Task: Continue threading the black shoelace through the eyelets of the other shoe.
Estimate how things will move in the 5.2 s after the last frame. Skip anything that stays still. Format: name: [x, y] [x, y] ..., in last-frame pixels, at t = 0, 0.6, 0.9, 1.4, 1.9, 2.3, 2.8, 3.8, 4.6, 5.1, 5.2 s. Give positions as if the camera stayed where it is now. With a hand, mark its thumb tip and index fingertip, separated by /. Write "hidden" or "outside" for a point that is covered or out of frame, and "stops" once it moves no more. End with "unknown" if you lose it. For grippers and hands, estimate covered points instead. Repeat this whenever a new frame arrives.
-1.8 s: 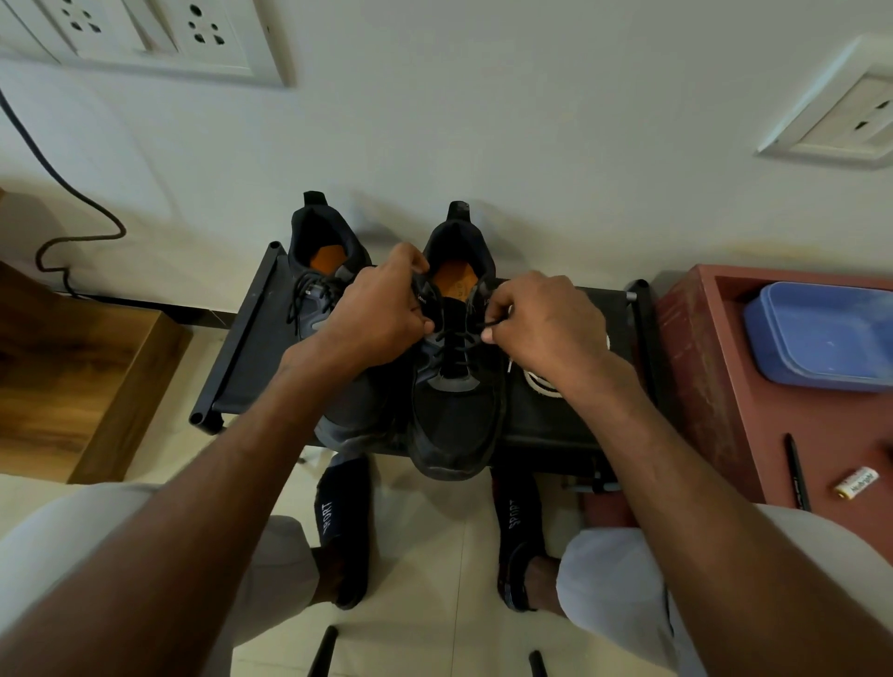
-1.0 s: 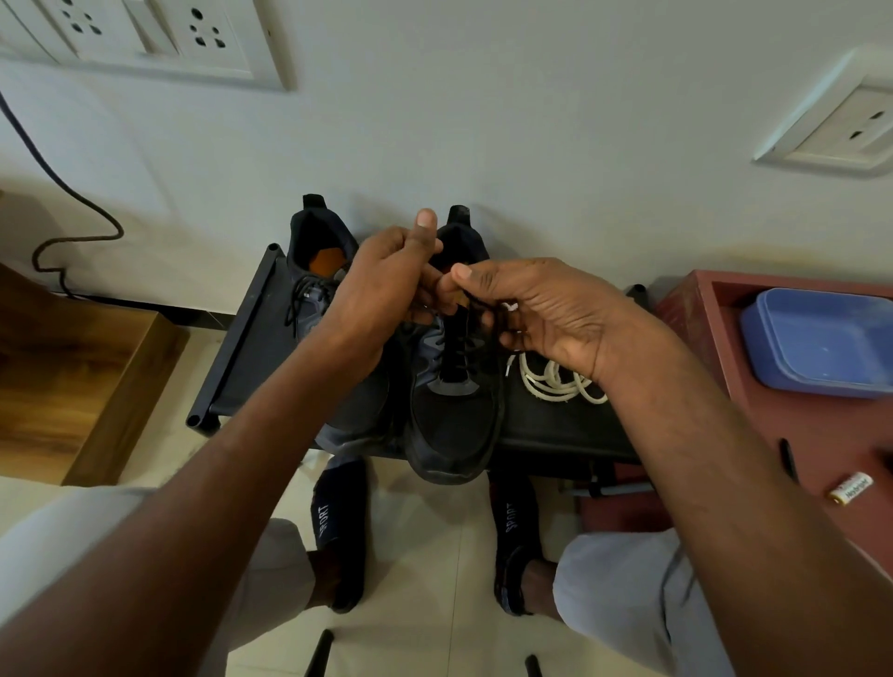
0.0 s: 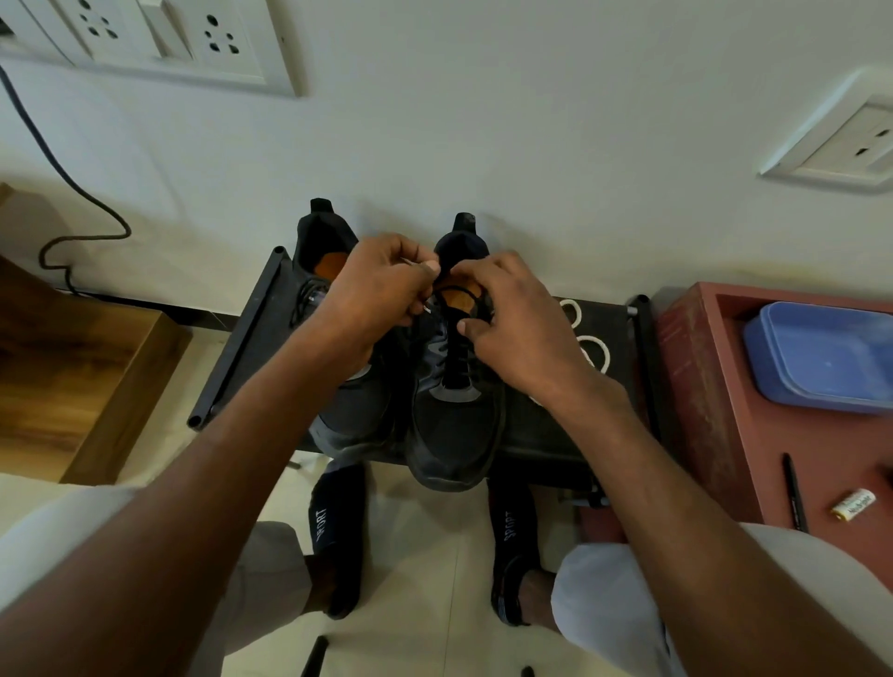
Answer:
black shoelace: [453, 300] [453, 344] [455, 301] [455, 328] [458, 326] [453, 340] [450, 340] [449, 344] [456, 336] stops
left hand: [432, 264]/[434, 269] [429, 311]/[412, 284] [424, 284]/[416, 293] [470, 271]/[456, 282] [450, 281]/[442, 287] [413, 316]/[449, 291] [416, 320]/[445, 289] [438, 320]/[431, 316] [439, 297]/[429, 308] [445, 312]/[421, 324] [445, 298]/[429, 309]
right hand: [459, 324]/[452, 278] [452, 326]/[458, 305] [480, 281]/[477, 281] [459, 305]/[455, 298] [469, 302]/[460, 297] [465, 315]/[457, 309] [463, 317]/[459, 315] [457, 330]/[436, 318] [485, 286]/[472, 285] [492, 286]/[475, 287] [490, 295]/[474, 294]

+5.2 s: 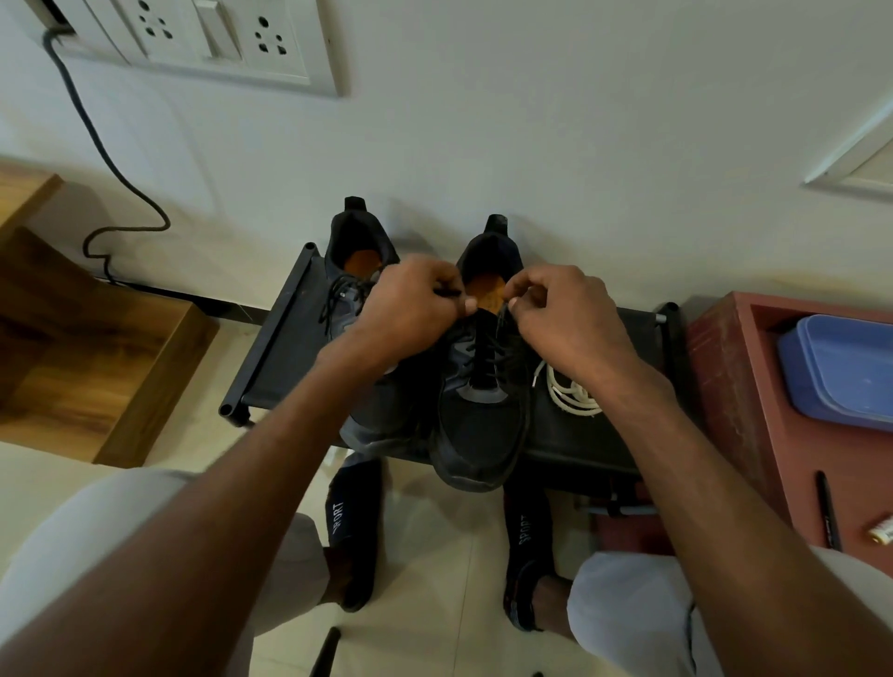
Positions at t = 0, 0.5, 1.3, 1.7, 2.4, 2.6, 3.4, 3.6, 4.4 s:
black shoelace: [484, 332] [450, 287] [479, 310] [537, 220] [497, 299] [493, 323] [488, 328] [489, 344] [498, 344]
left hand: [475, 298]/[459, 309] [427, 218]/[426, 248] [457, 231]/[465, 239] [459, 241]/[438, 279] [463, 277]/[435, 303] [505, 235]/[488, 251] [483, 289]/[484, 295] [486, 304]/[485, 306] [487, 313]/[497, 316]
right hand: [520, 297]/[504, 295] [464, 328]/[444, 320] [509, 236]/[516, 233] [575, 205]/[568, 198] [544, 259]/[536, 261] [509, 263]/[502, 273] [530, 319]/[495, 282] [527, 339]/[488, 300] [529, 338]/[495, 300]

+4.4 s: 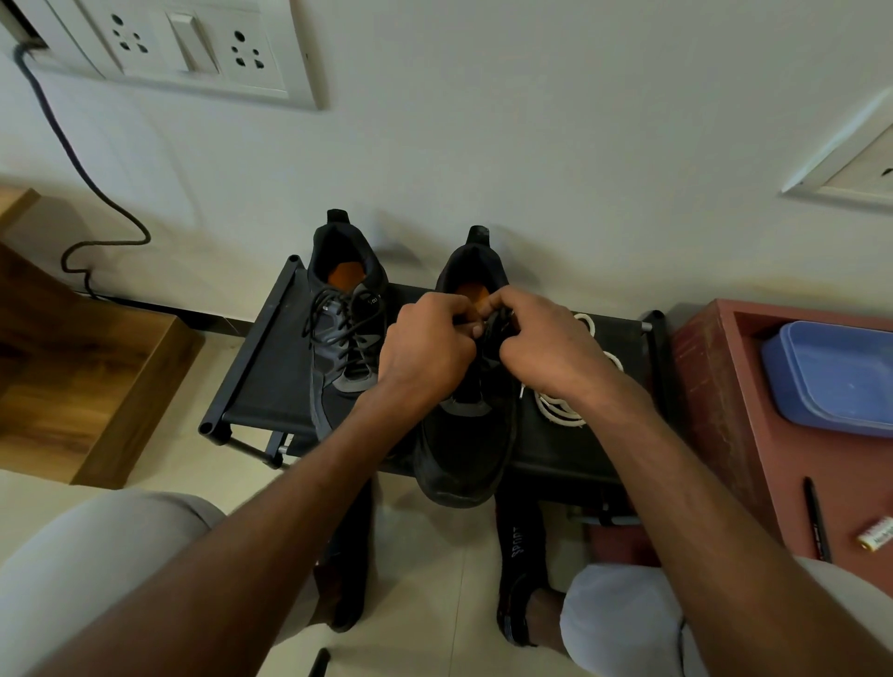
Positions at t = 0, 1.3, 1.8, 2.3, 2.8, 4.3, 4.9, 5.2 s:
left hand: [472, 325]/[483, 328] [463, 330]/[482, 320] [468, 329]/[486, 330] [479, 323]/[475, 320] [480, 316]/[481, 323] [458, 298]/[470, 299] [450, 292]/[463, 299] [450, 296]/[462, 302]
right hand: [515, 349]/[480, 311] [507, 340]/[479, 303] [503, 339]/[478, 302] [501, 337]/[477, 301] [509, 341]/[482, 303] [500, 336]/[501, 336] [585, 259]/[594, 241] [483, 343]/[498, 326]

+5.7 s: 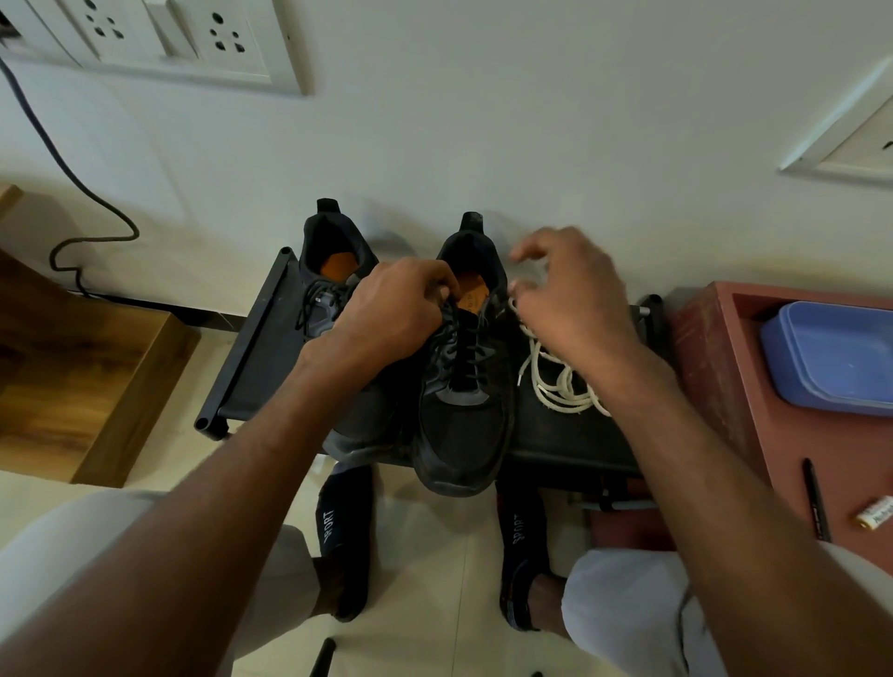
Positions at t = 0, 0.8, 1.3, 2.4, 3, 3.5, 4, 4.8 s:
black shoelace: [470, 349] [470, 349] [465, 338] [468, 300] [466, 316] [464, 321] [464, 332] [460, 339]
left hand: [434, 285]/[458, 291] [453, 311]/[463, 294] [452, 274]/[443, 260] [453, 243]/[456, 252] [459, 257]/[456, 263] [459, 262]/[465, 256] [417, 303]/[463, 286] [417, 307]/[430, 300]
right hand: [513, 301]/[516, 271] [495, 336]/[499, 311] [476, 314]/[469, 294] [496, 283]/[490, 272] [472, 276]/[461, 273] [465, 275]/[461, 269] [485, 270]/[474, 270] [460, 296]/[454, 295]

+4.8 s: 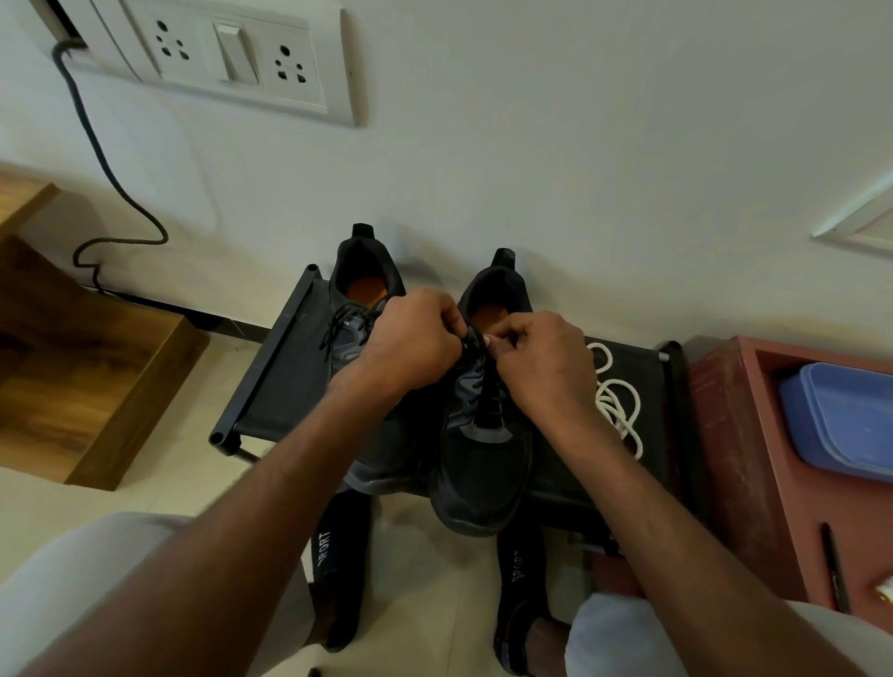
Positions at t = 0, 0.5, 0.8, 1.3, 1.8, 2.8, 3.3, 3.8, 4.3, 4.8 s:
black shoelace: [486, 374] [488, 362] [493, 366] [493, 371] [492, 374] [458, 343] [487, 335] [522, 292] [505, 331] [498, 341]
left hand: [445, 339]/[458, 333] [472, 260]/[469, 269] [470, 313]/[452, 322] [478, 338]/[452, 345] [481, 313]/[458, 312] [447, 272]/[435, 280] [478, 243]/[480, 249] [459, 321]/[451, 325] [499, 311]/[489, 325] [485, 311]/[483, 324]
right hand: [489, 331]/[483, 329] [511, 321]/[496, 321] [517, 304]/[507, 310] [529, 318]/[504, 318] [531, 317]/[506, 318] [455, 368]/[477, 359] [506, 299]/[496, 289] [591, 249]/[579, 240] [548, 290]/[538, 289] [544, 343]/[515, 321]

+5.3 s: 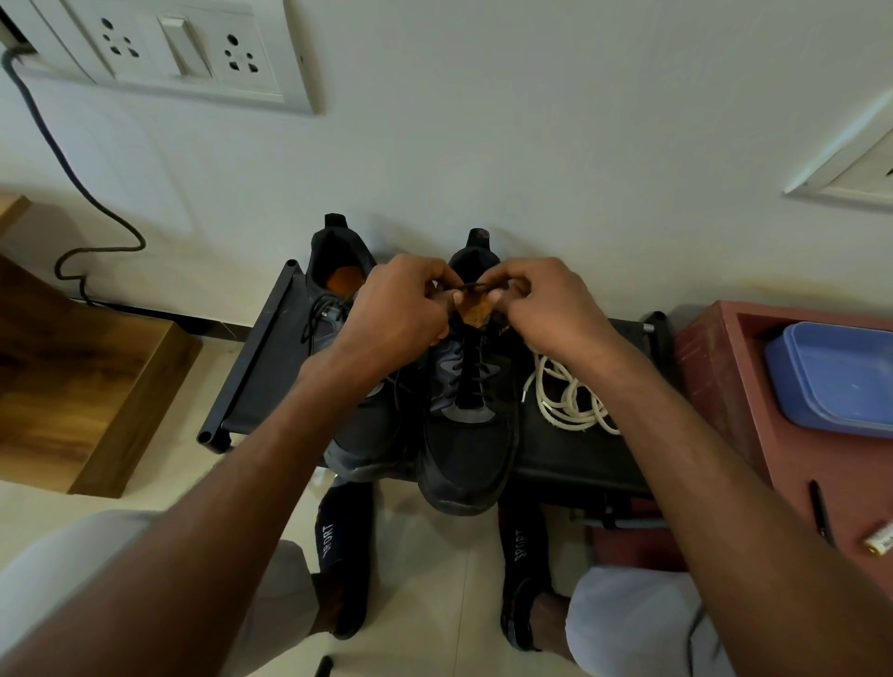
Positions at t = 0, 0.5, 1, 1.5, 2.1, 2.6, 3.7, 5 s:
black shoelace: [473, 318] [478, 345] [480, 350] [477, 354] [476, 353] [486, 347] [486, 345] [481, 338]
left hand: [458, 289]/[463, 292] [468, 304]/[479, 297] [466, 307]/[463, 309] [456, 314]/[473, 310] [467, 314]/[480, 313] [487, 312]/[489, 318] [477, 303]/[470, 310] [470, 296]/[463, 306]
right hand: [497, 293]/[476, 289] [517, 325]/[485, 310] [530, 325]/[485, 312] [529, 324]/[483, 316] [530, 323]/[486, 314] [520, 327]/[488, 311] [522, 321]/[493, 304] [520, 328]/[526, 328]

